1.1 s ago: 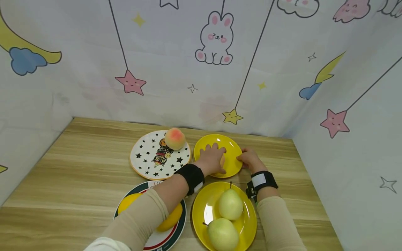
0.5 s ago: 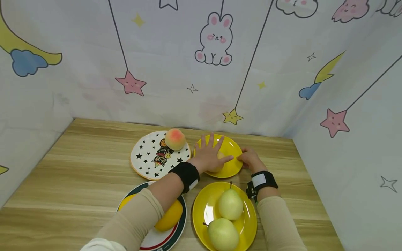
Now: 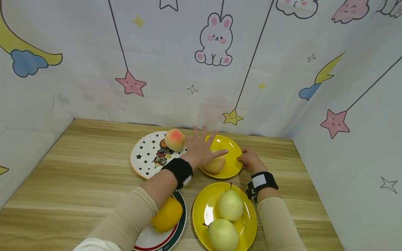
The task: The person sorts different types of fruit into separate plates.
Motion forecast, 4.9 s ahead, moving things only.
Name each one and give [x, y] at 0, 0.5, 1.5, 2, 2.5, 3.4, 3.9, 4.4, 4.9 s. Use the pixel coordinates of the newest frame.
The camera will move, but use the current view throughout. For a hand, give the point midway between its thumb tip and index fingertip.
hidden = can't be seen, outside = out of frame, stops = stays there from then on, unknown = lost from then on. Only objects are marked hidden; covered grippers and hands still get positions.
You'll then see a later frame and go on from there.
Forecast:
peach with a red blush: [175, 139] [175, 139] [175, 139] [177, 141] [177, 141] [178, 139] [185, 136] [195, 135] [208, 136]
left hand: [217, 140] [203, 130] [184, 133] [182, 139] [181, 141] [182, 140] [190, 137] [199, 136] [211, 137]

